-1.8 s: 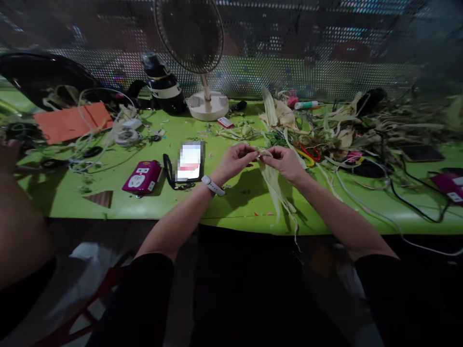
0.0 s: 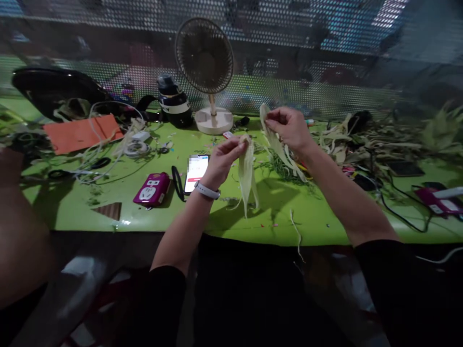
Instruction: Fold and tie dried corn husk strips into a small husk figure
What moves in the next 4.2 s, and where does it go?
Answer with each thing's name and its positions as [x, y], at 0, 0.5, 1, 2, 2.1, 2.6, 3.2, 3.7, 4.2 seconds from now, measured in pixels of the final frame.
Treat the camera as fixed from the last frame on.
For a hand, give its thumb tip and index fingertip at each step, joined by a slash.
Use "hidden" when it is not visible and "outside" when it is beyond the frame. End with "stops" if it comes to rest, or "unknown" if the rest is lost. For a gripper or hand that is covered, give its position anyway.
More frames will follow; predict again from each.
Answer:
pale corn husk bundle: [247, 169] [264, 175] [263, 181] [266, 185] [265, 186] [263, 182] [264, 185] [267, 188] [268, 189]
pale corn husk strip: [275, 143] [283, 181] [280, 195] hidden hidden hidden hidden hidden hidden
left hand: [247, 144]/[246, 143] [271, 153]/[265, 153] [270, 161]/[265, 161] [269, 162]/[263, 161] [270, 161]/[263, 162] [267, 160]/[263, 162] [273, 164]/[267, 166] stops
right hand: [261, 121]/[262, 121] [271, 156]/[271, 156] [270, 165]/[267, 161] [264, 163]/[268, 162] [264, 164]/[269, 163] [265, 165]/[268, 162] [274, 165]/[272, 166] [266, 170]/[271, 160] [268, 172]/[270, 158]

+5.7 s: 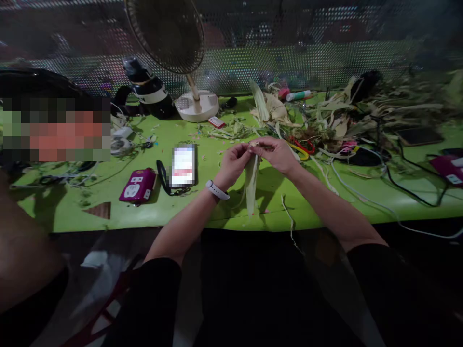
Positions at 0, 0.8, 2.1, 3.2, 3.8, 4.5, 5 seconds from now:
pale corn husk bundle: [252, 174] [276, 146] [273, 147] [271, 148] [278, 144] [276, 146] [278, 141]
left hand: [259, 149]/[255, 151] [274, 168]/[266, 168] [271, 158]/[261, 161] [270, 162]/[268, 164] [272, 164]/[270, 155] [278, 168]/[274, 168] [278, 167]/[272, 165]
right hand: [249, 149]/[248, 149] [284, 116]/[275, 120] [279, 118]/[271, 125] [277, 119]/[270, 124] [287, 112]/[276, 116] [282, 113]/[274, 121] [288, 106]/[280, 119]

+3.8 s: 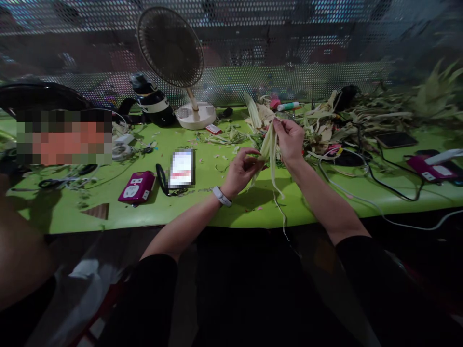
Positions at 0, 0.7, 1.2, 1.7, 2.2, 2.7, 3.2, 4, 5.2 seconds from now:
pale corn husk bundle: [269, 147] [267, 148] [269, 145] [266, 146] [255, 148] [229, 130] [211, 139] [228, 147] [225, 143]
left hand: [264, 165]/[262, 157] [269, 168]/[266, 169] [269, 167]/[265, 166] [260, 168]/[255, 171] [246, 168]/[242, 173] [220, 145]/[218, 144] [214, 140]/[213, 139] [231, 155]/[230, 155] [224, 152]/[224, 149]
right hand: [275, 118]/[266, 123] [271, 119]/[265, 127] [276, 114]/[271, 125] [276, 116]/[270, 125] [262, 126]/[265, 131] [237, 113]/[242, 121] [238, 160]/[238, 159] [244, 150]/[246, 151] unknown

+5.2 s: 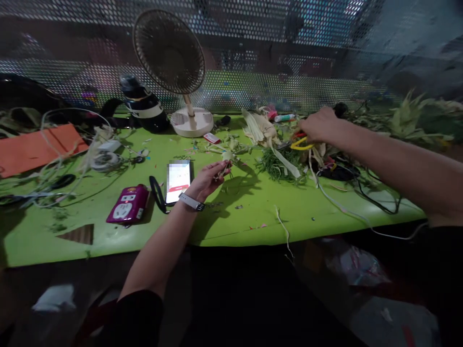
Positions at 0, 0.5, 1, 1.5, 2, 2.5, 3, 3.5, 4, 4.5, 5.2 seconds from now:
pale corn husk bundle: [228, 156] [224, 156] [221, 153] [226, 156] [227, 156] [231, 159] [232, 159] [236, 164] stops
scissors with yellow and red handles: hidden [307, 140] [275, 175] [265, 177] [280, 176] stops
thin husk tying strand: hidden hidden hidden hidden [234, 167] [234, 176] [233, 173] [233, 181] [235, 182] [238, 177] [239, 173]
left hand: [226, 165]/[227, 163] [224, 163]/[224, 161] [218, 159]/[220, 157] [224, 163]/[225, 161] [224, 166]/[226, 164] [228, 169]/[230, 168] [230, 172]/[231, 170] [236, 178]/[237, 178] [237, 177]/[236, 177] [238, 176]/[236, 178] [239, 172]/[236, 176]

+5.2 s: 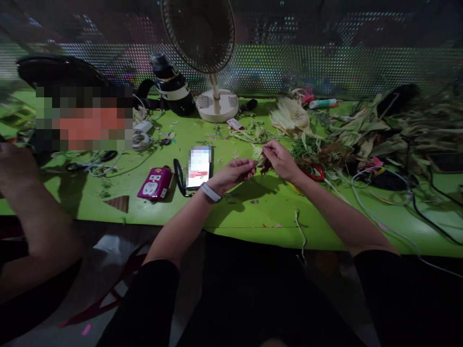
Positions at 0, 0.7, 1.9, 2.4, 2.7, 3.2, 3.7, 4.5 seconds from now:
pale corn husk bundle: [258, 155] [263, 157] [256, 154] [261, 155] [264, 157] [261, 160] [262, 166] [267, 160]
thin husk tying strand: [259, 165] [272, 146] [253, 166] [254, 169] [254, 171] [260, 169] [262, 173] [250, 146]
left hand: [259, 164]/[256, 168] [263, 169]/[261, 173] [252, 159]/[251, 157] [257, 156]/[250, 162] [259, 159]/[252, 162] [262, 166]/[259, 169] [266, 174]/[262, 173] [262, 169]/[259, 169]
right hand: [259, 147]/[264, 153] [274, 133]/[280, 137] [251, 167]/[254, 168] [256, 172]/[256, 173] [257, 171]/[256, 171] [259, 153]/[260, 154] [257, 157]/[257, 159] [236, 115]/[241, 117]

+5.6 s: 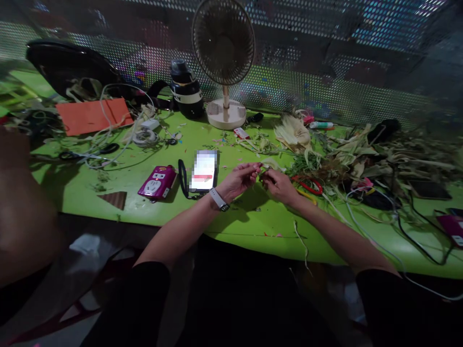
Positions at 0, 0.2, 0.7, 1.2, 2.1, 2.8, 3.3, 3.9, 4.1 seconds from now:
thin husk tying strand: [260, 177] [260, 177] [259, 176] [260, 179] [261, 171] [266, 158] [265, 178] stops
left hand: [259, 169]/[259, 166] [256, 168]/[258, 166] [259, 167]/[257, 166] [265, 167]/[259, 170] [270, 183]/[267, 184] [269, 178]/[266, 179] [268, 174]/[264, 174] stops
right hand: [261, 177]/[259, 180] [260, 176]/[259, 166] [259, 170]/[258, 175] [263, 175]/[260, 175] [255, 165]/[263, 169] [261, 136]/[263, 141] [258, 181]/[256, 173] [266, 179]/[265, 182] [267, 177]/[267, 183]

